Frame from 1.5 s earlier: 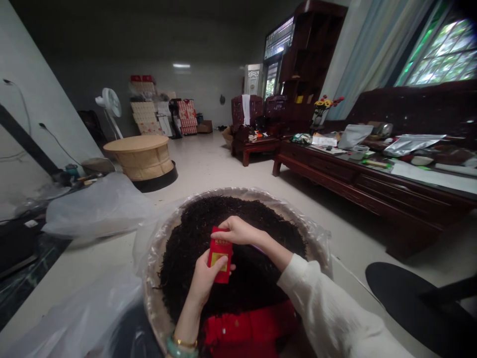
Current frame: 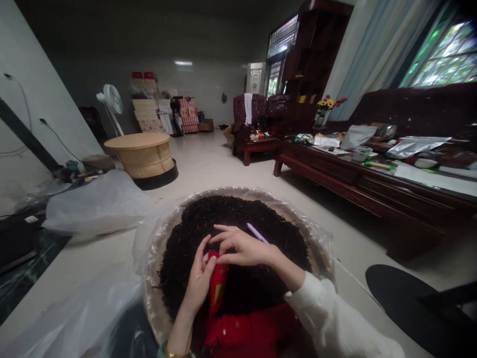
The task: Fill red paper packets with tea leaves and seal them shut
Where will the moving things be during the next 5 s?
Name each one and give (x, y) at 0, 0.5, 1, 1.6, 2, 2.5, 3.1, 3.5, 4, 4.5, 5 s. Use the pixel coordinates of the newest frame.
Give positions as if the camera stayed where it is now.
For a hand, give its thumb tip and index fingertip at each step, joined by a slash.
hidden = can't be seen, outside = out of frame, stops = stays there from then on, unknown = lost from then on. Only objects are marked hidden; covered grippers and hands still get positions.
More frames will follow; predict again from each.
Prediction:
red tea packet with yellow label: (217, 280) (205, 264) (208, 261) (211, 262) (210, 262) (205, 260) (227, 274) (225, 284) (222, 284) (227, 295) (234, 310)
left hand: (215, 255)/(212, 239) (208, 259)/(205, 262) (208, 254)/(208, 253) (213, 252)/(212, 249) (211, 249)/(212, 248) (204, 249)/(208, 245) (236, 276)/(231, 266) (233, 282)/(227, 271) (229, 282)/(226, 271) (232, 283)/(230, 278) (248, 306)/(246, 302)
right hand: (217, 265)/(221, 267) (221, 231)/(207, 224) (221, 245)/(211, 241) (215, 234)/(204, 234) (209, 234)/(198, 238) (215, 250)/(208, 252) (221, 247)/(221, 247) (221, 262)/(221, 252) (224, 267)/(230, 263) (225, 270)/(229, 270) (216, 290)/(234, 287)

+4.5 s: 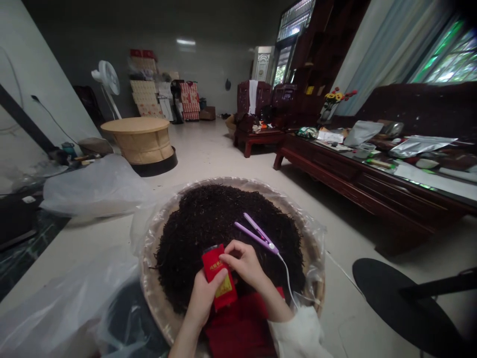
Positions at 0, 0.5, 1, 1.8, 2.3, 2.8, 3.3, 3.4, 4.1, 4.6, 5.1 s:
red tea packet with yellow label: (220, 277) (226, 291) (221, 283) (216, 280) (218, 284) (223, 293) (223, 295) (223, 294) (222, 288) (219, 283) (221, 291)
left hand: (226, 268)/(223, 263) (239, 289)/(238, 285) (235, 282)/(231, 276) (231, 273)/(228, 263) (230, 269)/(228, 266) (235, 279)/(229, 266) (234, 277)/(229, 269) (233, 276)/(229, 268) (224, 264)/(226, 260) (223, 261)/(223, 261) (218, 261)/(220, 262)
right hand: (220, 255)/(223, 255) (210, 273)/(227, 271) (207, 281)/(214, 260) (214, 267)/(213, 264) (213, 259)/(216, 248) (197, 266)/(216, 258) (197, 271)/(218, 262) (199, 270)/(219, 263) (206, 253)/(216, 255) (218, 239)/(218, 254) (218, 262)/(224, 264)

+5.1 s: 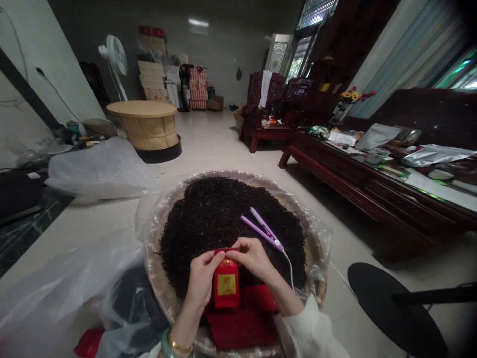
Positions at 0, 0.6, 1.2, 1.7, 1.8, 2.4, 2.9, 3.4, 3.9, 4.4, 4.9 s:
red tea packet with yellow label: (227, 280) (225, 278) (227, 277) (229, 277) (229, 278) (228, 277) (230, 282) (229, 280) (227, 276) (227, 274) (226, 264)
purple heat sealer: (264, 231) (264, 231) (256, 224) (253, 223) (252, 221) (237, 250) (233, 255) (232, 251) (233, 243) (233, 241) (243, 229)
left hand: (225, 252)/(226, 253) (234, 259)/(232, 257) (236, 261)/(233, 260) (237, 262)/(235, 261) (237, 261)/(234, 261) (238, 265)/(237, 259) (239, 269)/(238, 263) (228, 251)/(229, 243) (227, 239)/(230, 237) (226, 237)/(230, 234) (218, 235)/(238, 250)
right hand: (224, 253)/(230, 255) (225, 253)/(227, 255) (249, 230)/(253, 214) (251, 229)/(253, 219) (251, 227)/(252, 217) (238, 263)/(227, 243) (232, 261)/(224, 251) (230, 254)/(223, 252) (229, 247)/(223, 244) (229, 244)/(224, 243) (238, 235)/(232, 228)

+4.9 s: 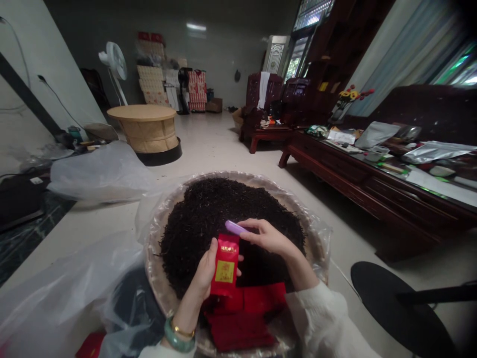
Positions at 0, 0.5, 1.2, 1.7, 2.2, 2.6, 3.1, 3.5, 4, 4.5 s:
red tea packet with yellow label: hidden hidden hidden hidden hidden hidden (245, 276) (216, 270) (217, 275) (216, 285)
purple heat sealer: (239, 230) (231, 238) (261, 239) stops
right hand: (236, 236)/(231, 229) (228, 242)/(223, 237) (230, 231)/(230, 229) (223, 239)/(230, 247) (202, 227)/(194, 226) (226, 232)/(226, 234) (230, 255)/(224, 245) (222, 251)/(217, 237) (221, 253)/(216, 255) (218, 264)/(211, 266)

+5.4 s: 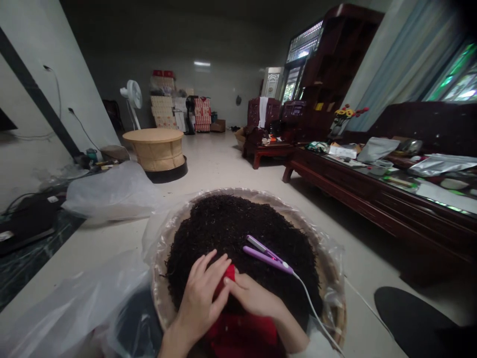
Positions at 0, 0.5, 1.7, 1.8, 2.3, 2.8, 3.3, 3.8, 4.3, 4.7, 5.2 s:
red tea packet with yellow label: (227, 281) (213, 283) (197, 271) (199, 270) (214, 257) (212, 256) (211, 257) (220, 263) (223, 292) (222, 300) (231, 310)
left hand: (222, 284)/(231, 263) (213, 287)/(215, 267) (204, 272)/(197, 255) (205, 271)/(198, 255) (218, 260)/(212, 244) (217, 257)/(210, 243) (216, 258)/(206, 242) (223, 275)/(218, 257) (229, 280)/(234, 269) (222, 269)/(234, 270) (216, 289)/(222, 288)
right hand: (222, 280)/(216, 291) (210, 283)/(210, 300) (219, 256)/(213, 250) (221, 247)/(215, 240) (236, 214)/(230, 215) (233, 219)/(215, 223) (226, 246)/(218, 244) (228, 249)/(223, 253) (223, 261)/(227, 274) (223, 287)/(233, 297) (220, 297)/(230, 297)

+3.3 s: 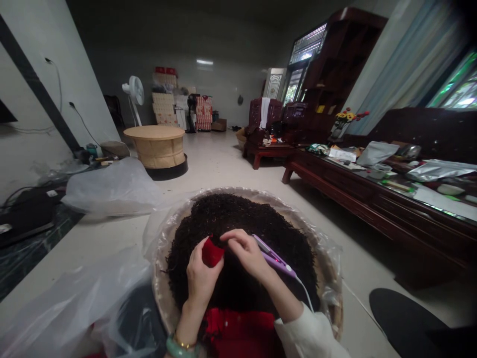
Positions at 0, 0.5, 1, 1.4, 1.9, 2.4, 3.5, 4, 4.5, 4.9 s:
red tea packet with yellow label: (212, 254) (221, 260) (224, 288) (223, 296) (231, 305) (235, 298) (228, 269) (227, 265) (214, 274) (221, 252)
left hand: (217, 255)/(207, 239) (224, 271)/(219, 254) (230, 275)/(235, 266) (224, 265)/(234, 267) (218, 284)/(222, 284) (221, 283)/(221, 288) (223, 253)/(225, 257) (219, 250)/(223, 255) (219, 246)/(225, 251) (229, 270)/(226, 244)
right hand: (227, 243)/(220, 240) (230, 246)/(225, 250) (225, 257)/(228, 270) (225, 283)/(234, 292) (221, 292)/(231, 293) (215, 246)/(209, 233) (227, 241)/(217, 240) (226, 229)/(216, 228) (222, 267)/(228, 260) (225, 244)/(231, 251)

